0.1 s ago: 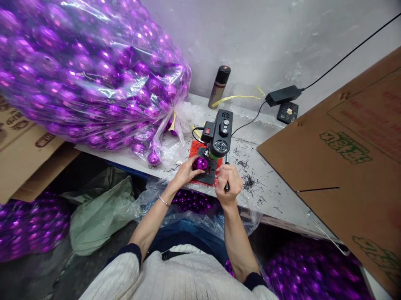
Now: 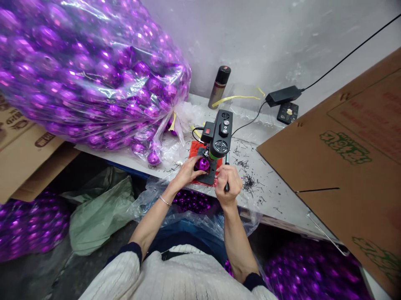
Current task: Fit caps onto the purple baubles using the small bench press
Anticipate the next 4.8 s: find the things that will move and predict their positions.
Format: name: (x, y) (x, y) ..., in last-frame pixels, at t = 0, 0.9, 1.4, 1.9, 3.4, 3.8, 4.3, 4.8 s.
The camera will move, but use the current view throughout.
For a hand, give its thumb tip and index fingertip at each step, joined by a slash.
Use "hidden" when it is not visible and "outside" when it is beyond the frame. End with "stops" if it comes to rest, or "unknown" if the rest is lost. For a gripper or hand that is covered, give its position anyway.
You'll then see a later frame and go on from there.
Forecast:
left hand: (206, 172)/(203, 158) (200, 166)/(199, 155) (208, 172)/(205, 160) (211, 172)/(209, 160) stops

